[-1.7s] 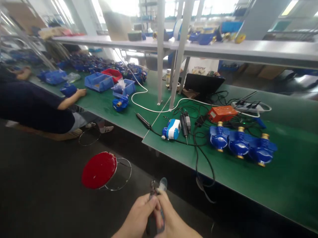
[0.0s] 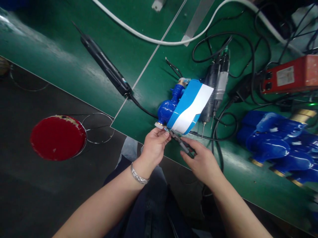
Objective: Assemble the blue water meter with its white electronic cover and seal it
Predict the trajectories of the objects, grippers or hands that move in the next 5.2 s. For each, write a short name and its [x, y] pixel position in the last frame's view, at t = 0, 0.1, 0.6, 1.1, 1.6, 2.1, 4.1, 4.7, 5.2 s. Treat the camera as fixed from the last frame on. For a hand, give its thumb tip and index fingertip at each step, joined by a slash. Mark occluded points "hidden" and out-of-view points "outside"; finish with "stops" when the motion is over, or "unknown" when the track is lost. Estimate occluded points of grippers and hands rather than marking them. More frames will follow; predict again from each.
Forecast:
blue water meter body: [172, 107] [172, 107] [172, 107] [172, 107] [172, 107] [169, 106] [157, 99] [160, 94] [145, 77]
white electronic meter cover: [193, 110] [193, 110] [193, 110] [193, 110] [193, 110] [190, 109] [178, 94] [180, 91] [180, 72]
small cutting pliers: [183, 145] [184, 144] [183, 142] [226, 156] [227, 153] stops
left hand: [172, 132]/[167, 130] [172, 132]/[167, 130] [171, 132]/[166, 129] [169, 137]/[164, 137] [131, 132]/[129, 125] [178, 94]/[176, 99] [165, 79]/[160, 77] [173, 93]/[158, 72] [167, 83]/[149, 63]
right hand: [183, 150]/[180, 138] [184, 150]/[180, 138] [187, 149]/[179, 139] [220, 160]/[227, 154] [201, 125]/[206, 117] [185, 106]/[195, 98] [178, 87]/[184, 85] [176, 80]/[191, 76] [172, 77]/[207, 44]

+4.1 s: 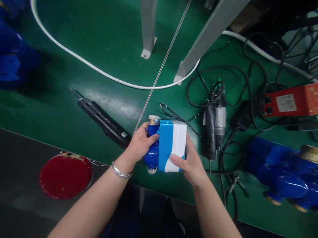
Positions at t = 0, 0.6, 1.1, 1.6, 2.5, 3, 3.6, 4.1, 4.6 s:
blue water meter body: [157, 146] [159, 146] [144, 156] [155, 154] [159, 149] [159, 135] [168, 143] [166, 141] [167, 139]
white electronic meter cover: [177, 147] [179, 150] [179, 160] [181, 159] [181, 152] [199, 153] hidden hidden hidden
black electric screwdriver: [210, 131] [210, 131] [210, 131] [210, 131] [210, 131] [210, 131] [210, 123] [234, 143] [280, 203]
left hand: [162, 134]/[157, 126] [172, 158]/[154, 125] [165, 189]/[144, 133] [174, 155]/[156, 128] [175, 145]/[157, 122] [179, 158]/[205, 143] [170, 174]/[196, 183] [182, 170]/[153, 142] [176, 174]/[149, 143]
right hand: [176, 154]/[181, 129] [173, 154]/[188, 126] [169, 195]/[199, 134] [174, 167]/[188, 130] [178, 157]/[183, 131] [194, 167]/[184, 137] [210, 135]/[217, 122] [215, 143]/[222, 133] outside/[269, 153]

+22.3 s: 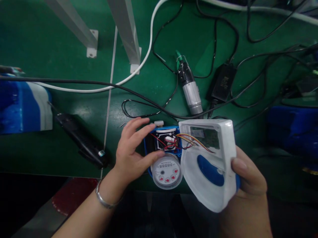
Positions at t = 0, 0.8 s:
white electronic meter cover: [209, 162] [215, 163]
left hand: [163, 151]/[156, 125] [169, 151]/[173, 133]
right hand: [236, 160]/[212, 129] [235, 157]/[206, 130]

